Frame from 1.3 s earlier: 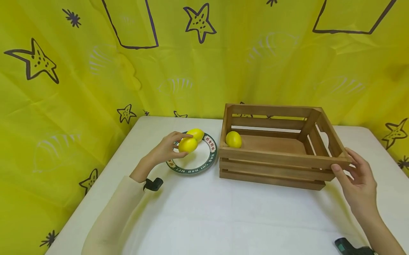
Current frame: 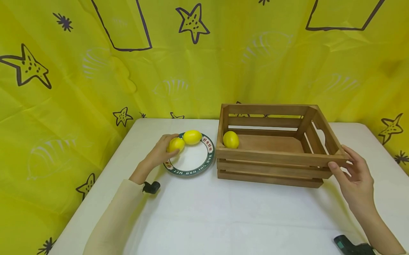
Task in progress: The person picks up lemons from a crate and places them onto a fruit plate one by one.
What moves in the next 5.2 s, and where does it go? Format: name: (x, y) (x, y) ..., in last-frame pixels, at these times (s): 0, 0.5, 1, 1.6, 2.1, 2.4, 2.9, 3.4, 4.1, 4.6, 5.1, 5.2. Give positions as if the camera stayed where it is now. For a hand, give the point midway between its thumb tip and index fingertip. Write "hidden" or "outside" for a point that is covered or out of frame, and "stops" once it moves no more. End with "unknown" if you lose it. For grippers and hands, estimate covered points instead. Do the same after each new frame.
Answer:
yellow lemon: (231, 140) (231, 140) (231, 140) (231, 140) (231, 140) (231, 140) (232, 142) (231, 142) (237, 142) (245, 138) (253, 135) (254, 134)
left hand: (181, 143) (187, 133) (204, 126) (236, 134) (248, 140) (249, 143) (242, 146) (238, 148) (244, 146) (253, 142) (260, 139) (261, 138)

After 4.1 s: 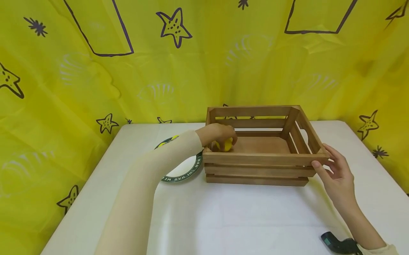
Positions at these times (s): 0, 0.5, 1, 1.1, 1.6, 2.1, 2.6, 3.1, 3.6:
yellow lemon: (225, 144) (232, 140) (239, 137) (241, 135) (237, 129) (224, 124) (201, 120) (186, 133) (180, 152)
left hand: (231, 148) (240, 143) (246, 140) (248, 139) (245, 134) (229, 129) (206, 125) (192, 138) (187, 155)

